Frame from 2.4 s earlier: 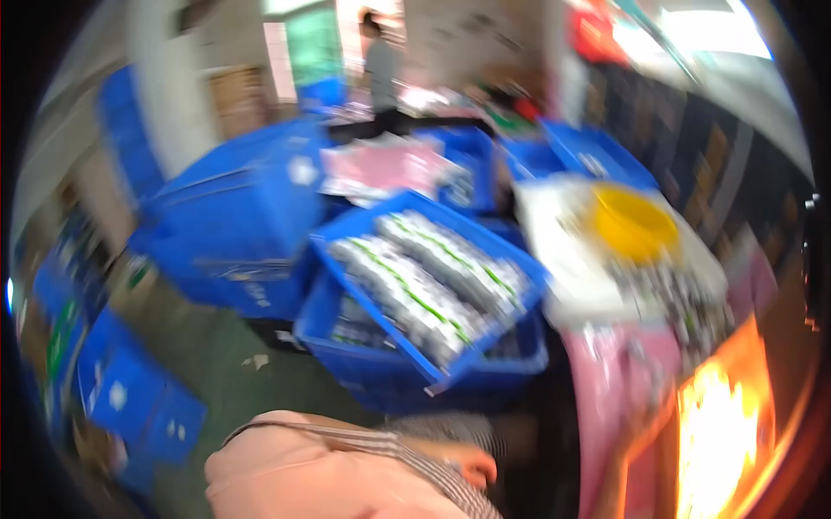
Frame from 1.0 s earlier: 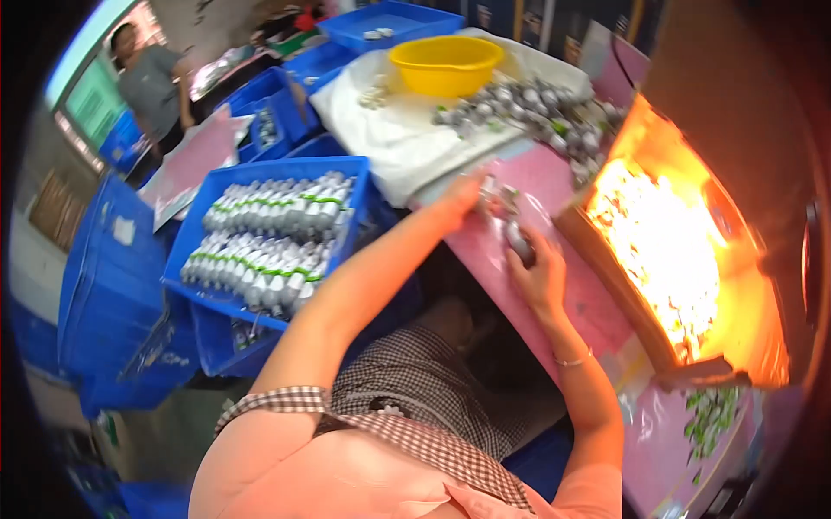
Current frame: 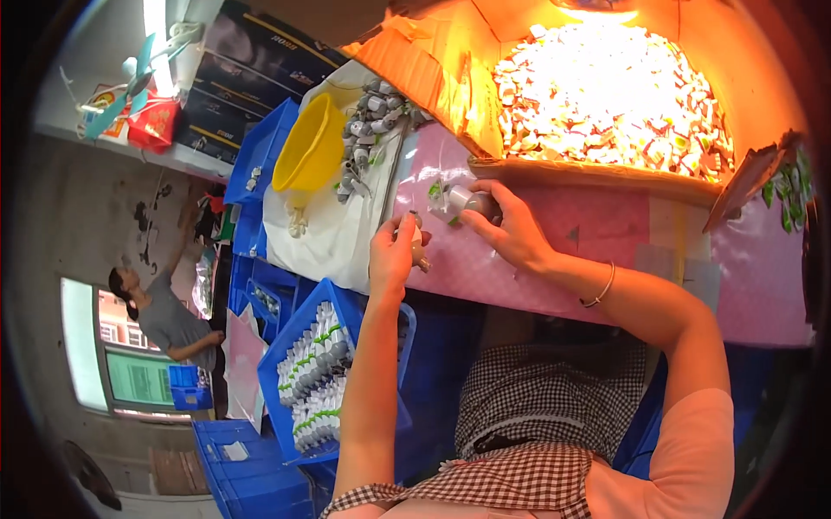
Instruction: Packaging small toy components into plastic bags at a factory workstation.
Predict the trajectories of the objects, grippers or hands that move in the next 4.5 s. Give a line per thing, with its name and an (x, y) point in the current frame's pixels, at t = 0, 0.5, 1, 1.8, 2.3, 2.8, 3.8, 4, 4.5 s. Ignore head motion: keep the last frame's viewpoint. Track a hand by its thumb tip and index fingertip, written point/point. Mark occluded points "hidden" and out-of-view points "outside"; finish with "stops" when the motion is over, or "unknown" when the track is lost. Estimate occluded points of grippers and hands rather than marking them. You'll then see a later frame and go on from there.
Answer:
grey and white toy arm with string: (417, 244) (417, 255) (467, 337) (495, 381) (498, 382) (499, 370) (469, 396) (471, 402) (476, 403)
left hand: (407, 213)/(416, 221) (391, 225)/(411, 226) (463, 330)/(468, 313) (506, 395)/(497, 371) (496, 388)/(503, 374) (500, 370)/(506, 350) (479, 391)/(482, 371) (483, 399)/(480, 376) (496, 401)/(478, 380)
right hand: (465, 218)/(467, 197) (466, 237)/(460, 207) (465, 275)/(460, 263) (493, 361)/(495, 359) (493, 369)/(492, 367) (497, 358)/(491, 354) (494, 374)/(490, 371) stops

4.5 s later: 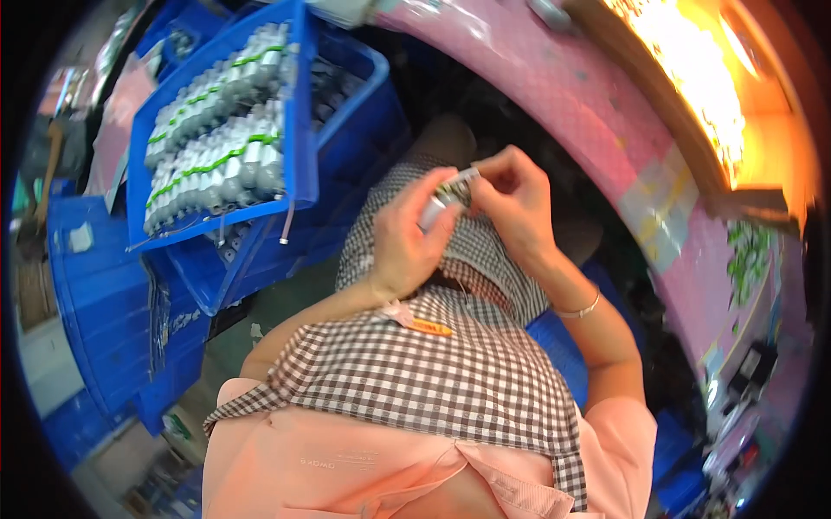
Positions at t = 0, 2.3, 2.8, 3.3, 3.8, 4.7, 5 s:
grey and white toy arm with string: (439, 204) (517, 208) (487, 187) (490, 158) (491, 163) (467, 143) (511, 190)
white and purple toy hand: hidden hidden hidden hidden (565, 143) (504, 120) (551, 158)
left hand: (463, 212)/(455, 177) (530, 211)/(531, 191) (510, 188)/(509, 168) (512, 155)/(509, 138) (519, 169)/(514, 148) (492, 158)/(491, 140) (534, 187)/(534, 176)
right hand: (476, 180)/(482, 177) (725, 248)/(726, 253) (722, 203)/(722, 200) (703, 89)/(696, 95) (548, 150)/(551, 132) (729, 274)/(734, 267) (720, 242)/(716, 239)

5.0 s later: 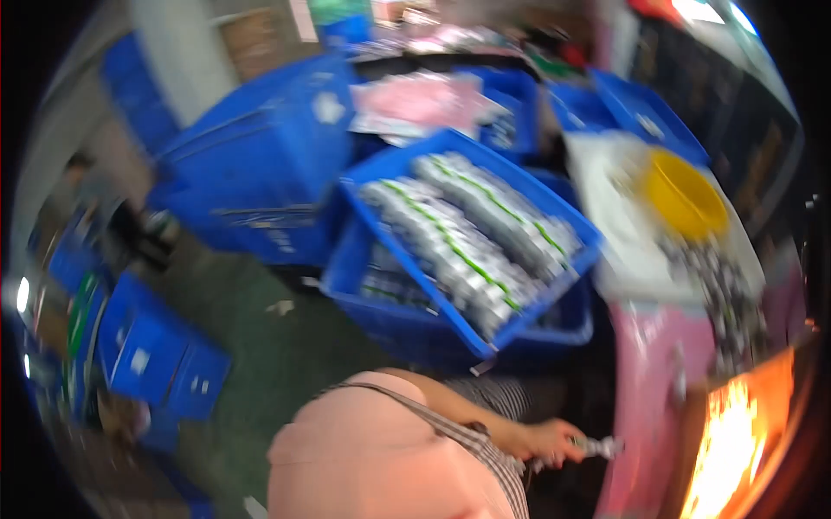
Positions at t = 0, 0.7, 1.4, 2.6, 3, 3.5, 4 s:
grey and white toy arm with string: (569, 448) (559, 401) (575, 418) (547, 412) (526, 396) (488, 407) (438, 239)
white and purple toy hand: (606, 448) (598, 383) (635, 399) (607, 406) (569, 416) (551, 393) (466, 235)
white and green forearm cover: hidden hidden (600, 420) (566, 412) (537, 399) (518, 405) (449, 237)
left hand: (583, 456)/(587, 450) (570, 411)/(575, 396) (580, 434)/(601, 399) (557, 428)/(574, 409) (546, 409)/(546, 405) (532, 382)/(527, 399) (446, 243)/(443, 236)
right hand: outside (552, 427)/(563, 411) (584, 431)/(620, 410) (593, 405)/(597, 394) (573, 423)/(566, 402) (556, 412)/(562, 409) (667, 401)/(673, 391)

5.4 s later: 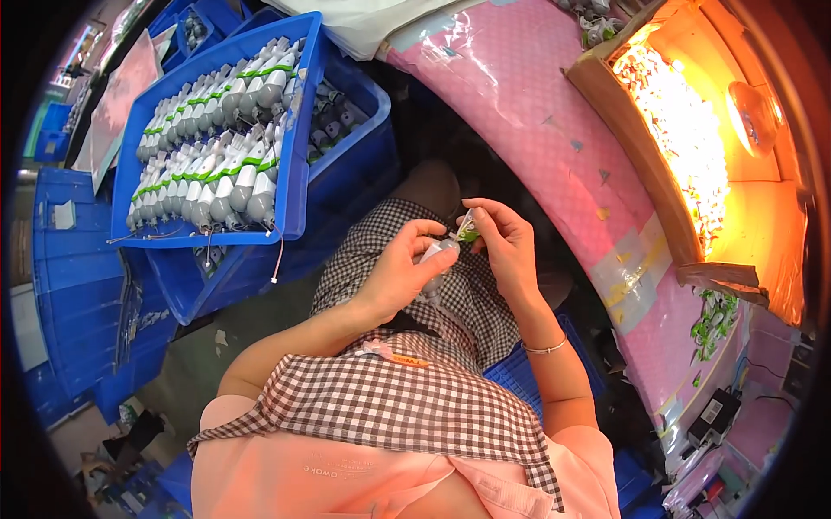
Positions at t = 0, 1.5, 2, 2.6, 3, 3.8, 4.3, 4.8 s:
grey and white toy arm with string: (439, 256) (420, 238) (433, 230) (458, 219) (473, 213) (455, 232) (487, 264) (470, 226)
white and purple toy hand: hidden hidden hidden hidden (683, 135) (526, 217) (543, 264) (502, 199)
left hand: (451, 253)/(446, 233) (442, 246)/(440, 217) (453, 238)/(453, 208) unknown
right hand: (476, 211)/(466, 205) (461, 220)/(466, 210) (465, 217)/(471, 216) (666, 99)/(670, 92) (689, 113)/(682, 102) (507, 230)/(510, 216) (547, 272)/(565, 251) (697, 320)/(703, 313)

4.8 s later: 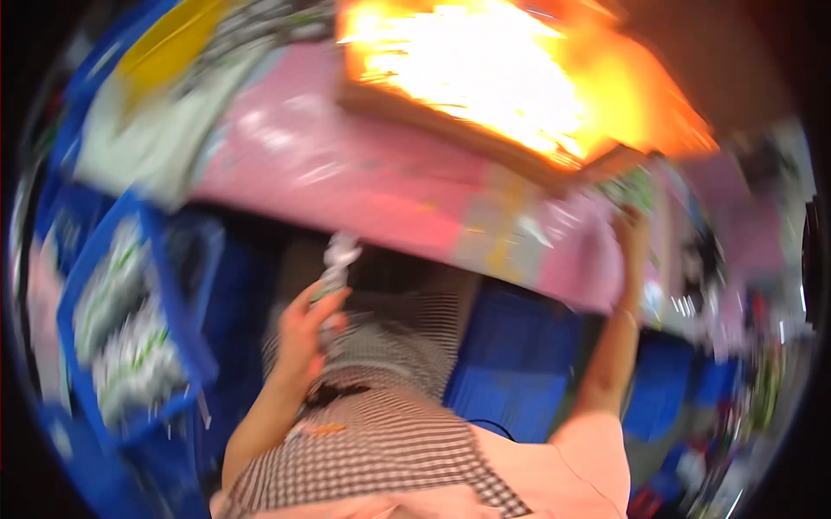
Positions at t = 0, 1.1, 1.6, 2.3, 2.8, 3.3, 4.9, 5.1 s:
grey and white toy arm with string: (327, 289) (277, 317) (278, 311) (225, 358) (192, 413) (230, 445) (130, 353) (130, 352)
white and purple toy hand: (341, 250) (271, 246) (277, 234) (193, 302) (159, 382) (232, 423) (127, 322) (127, 321)
white and green forearm cover: hidden (288, 290) (284, 288) (212, 341) (181, 401) (231, 438) (129, 343) (129, 342)
left hand: (339, 294)/(343, 281) (293, 312)/(272, 280) (294, 307)/(264, 280) (236, 367)/(193, 346) (203, 416)/(185, 391) (247, 437)/(240, 424) (130, 354)/(127, 345) (128, 349)/(125, 342)
right hand: (617, 221)/(620, 210) (296, 312)/(282, 266) (290, 307)/(273, 262) (218, 329)/(206, 307) (171, 399)/(173, 392) (242, 453)/(222, 434) (284, 176)/(273, 165) (232, 77)/(235, 61)

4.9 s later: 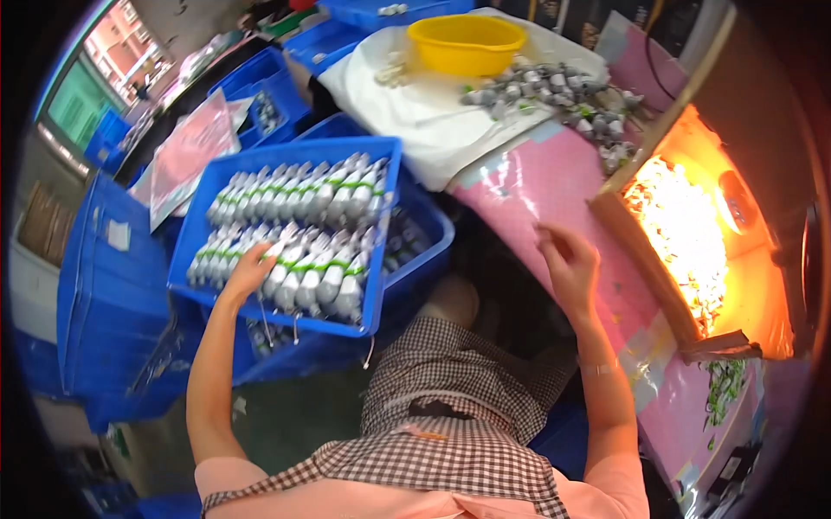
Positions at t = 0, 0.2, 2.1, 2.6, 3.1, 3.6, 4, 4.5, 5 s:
grey and white toy arm with string: hidden hidden (521, 343) (518, 365) (518, 372) (509, 364) (502, 368) (521, 386) (588, 307)
left hand: (272, 257)/(272, 248) (275, 253)/(272, 244) (538, 327)/(544, 319) (526, 376)/(529, 348) (531, 382)/(533, 353) (522, 376)/(526, 356) (516, 379)/(521, 359) (528, 395)/(543, 373) (603, 317)/(606, 298)
right hand: (546, 240)/(542, 226) (529, 129)/(535, 118) (572, 305)/(563, 296) (552, 346)/(546, 348) (549, 354)/(545, 356) (542, 371)/(543, 351) (537, 367)/(544, 362) (545, 379)/(548, 380) (694, 249)/(694, 248)

